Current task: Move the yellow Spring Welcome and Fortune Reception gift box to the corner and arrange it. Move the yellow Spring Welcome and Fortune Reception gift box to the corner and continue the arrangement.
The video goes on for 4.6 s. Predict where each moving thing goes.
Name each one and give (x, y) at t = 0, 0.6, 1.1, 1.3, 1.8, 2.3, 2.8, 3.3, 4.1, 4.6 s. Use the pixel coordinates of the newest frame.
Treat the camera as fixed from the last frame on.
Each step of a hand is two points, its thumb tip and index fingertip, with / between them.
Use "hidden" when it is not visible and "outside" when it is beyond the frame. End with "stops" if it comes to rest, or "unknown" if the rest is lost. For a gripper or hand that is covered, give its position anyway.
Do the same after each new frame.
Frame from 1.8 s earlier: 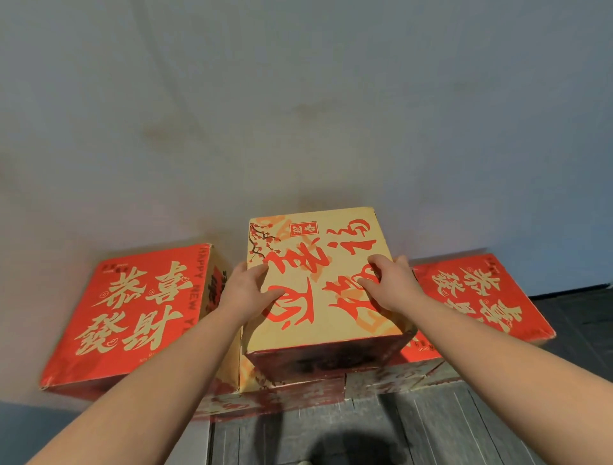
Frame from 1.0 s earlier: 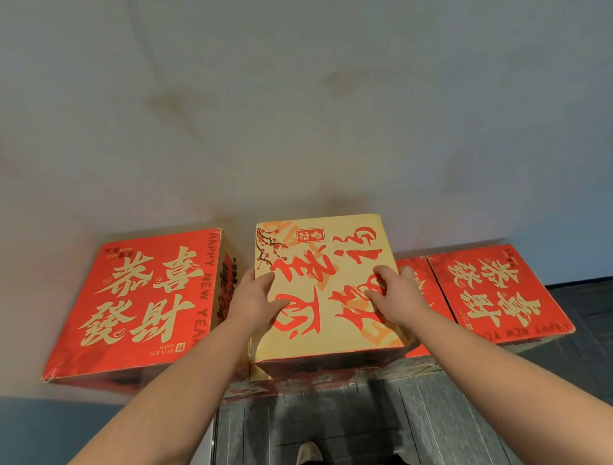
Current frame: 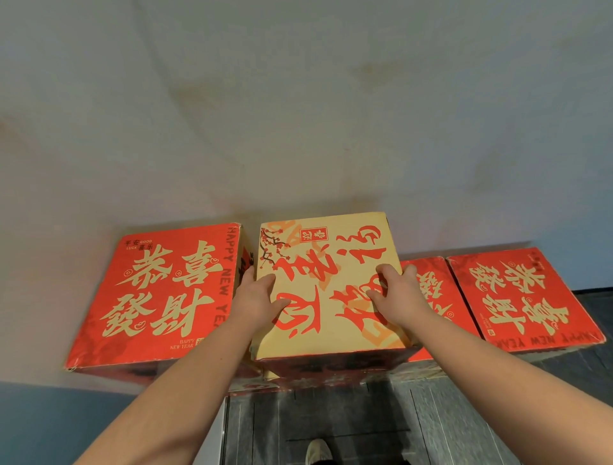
yellow gift box with red calligraphy: (330, 292) (314, 294) (304, 295) (300, 296) (307, 309) (307, 309) hidden hidden hidden hidden
left hand: (289, 296)/(273, 274) (276, 299)/(260, 284) (268, 299)/(251, 283) (266, 293)/(249, 277) (337, 280)/(322, 252) outside unknown
right hand: (368, 289)/(378, 267) (352, 288)/(363, 265) (343, 289)/(354, 266) (341, 288)/(352, 266) (402, 292)/(411, 269) outside unknown

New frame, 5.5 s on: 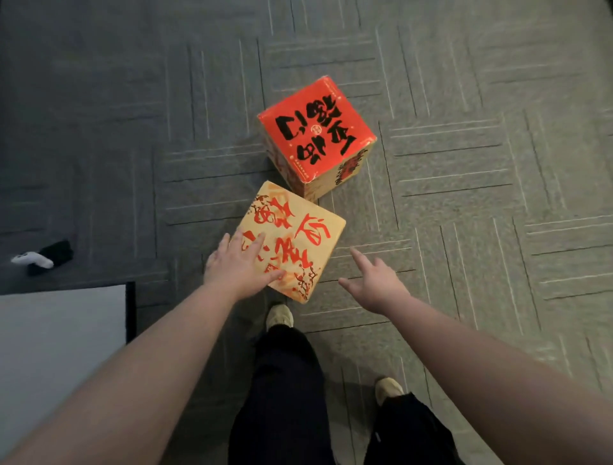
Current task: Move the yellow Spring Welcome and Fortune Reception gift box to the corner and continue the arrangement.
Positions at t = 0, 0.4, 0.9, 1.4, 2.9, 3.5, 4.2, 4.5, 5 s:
yellow gift box with red calligraphy: (285, 240) (285, 240) (286, 243) (309, 252) outside outside hidden hidden hidden
left hand: (285, 270)/(260, 228) (266, 243)/(254, 210) (266, 248)/(257, 215) (293, 249)/(285, 219) unknown
right hand: (338, 277)/(352, 245) (307, 251)/(325, 229) (298, 257)/(318, 237) (331, 259)/(350, 244) unknown

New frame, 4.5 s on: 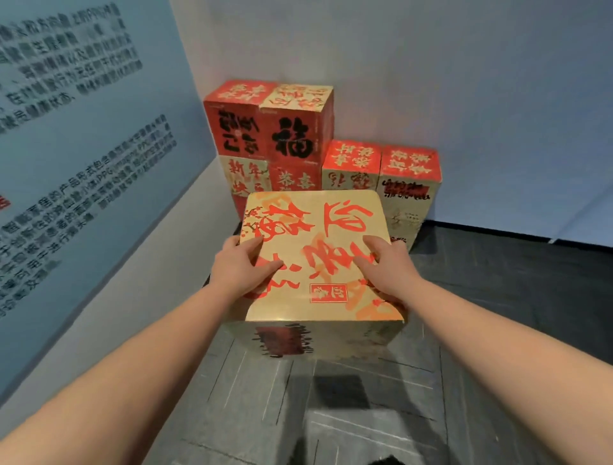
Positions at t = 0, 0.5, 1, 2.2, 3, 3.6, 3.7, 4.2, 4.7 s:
yellow gift box with red calligraphy: (314, 268) (363, 178) (385, 132) (389, 103) (382, 108) (371, 107) (369, 107) stops
left hand: (283, 258)/(259, 234) (341, 166)/(324, 154) (367, 118)/(357, 112) (374, 96)/(366, 91) (367, 103)/(359, 99) (355, 103)/(346, 99) (352, 103)/(344, 99) (350, 102)/(342, 102) (340, 99)/(330, 98)
right hand: (354, 254)/(365, 235) (391, 166)/(400, 159) (410, 122)/(419, 120) (407, 100)/(414, 98) (400, 106)/(406, 102) (388, 104)/(393, 100) (385, 104)/(390, 100) (380, 105)/(386, 102) (377, 99)/(385, 96)

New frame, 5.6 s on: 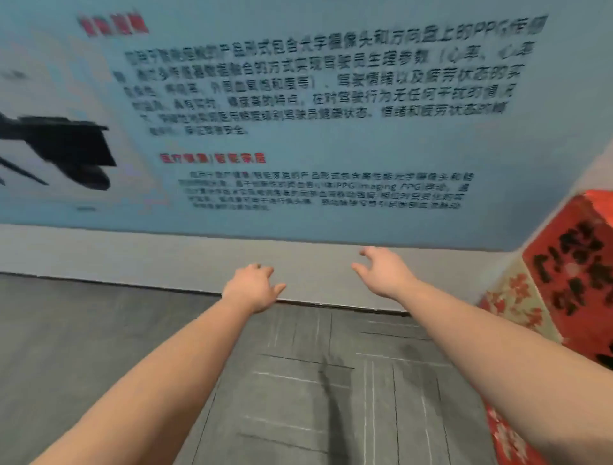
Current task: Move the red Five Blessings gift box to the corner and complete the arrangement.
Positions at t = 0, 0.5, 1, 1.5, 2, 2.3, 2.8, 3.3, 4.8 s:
left hand: (284, 283)/(270, 272) outside outside outside outside outside outside outside outside
right hand: (353, 264)/(362, 253) (62, 344)/(85, 324) outside outside outside outside outside outside outside

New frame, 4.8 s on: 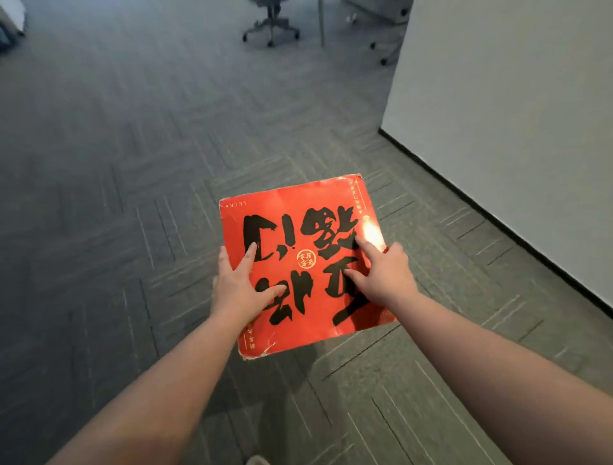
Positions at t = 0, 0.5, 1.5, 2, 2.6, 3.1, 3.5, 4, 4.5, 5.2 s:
red-topped gift box with black calligraphy: (306, 264) outside hidden hidden hidden hidden hidden hidden hidden hidden
left hand: (284, 282)/(252, 237) outside unknown
right hand: (343, 263)/(357, 231) outside unknown

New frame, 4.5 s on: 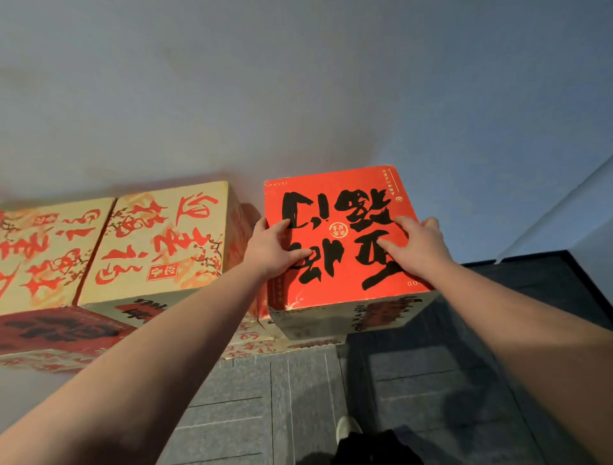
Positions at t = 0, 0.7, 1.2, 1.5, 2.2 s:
red-topped gift box with black calligraphy: (343, 247) (318, 230) (312, 228) (307, 227) (285, 227)
left hand: (312, 248)/(287, 217) (290, 230)/(271, 208) (284, 231)/(264, 209) (279, 228)/(258, 203) (253, 228)/(230, 205)
right hand: (379, 238)/(396, 214) (350, 221)/(363, 205) (343, 221)/(361, 204) (337, 219)/(354, 203) (316, 219)/(334, 202)

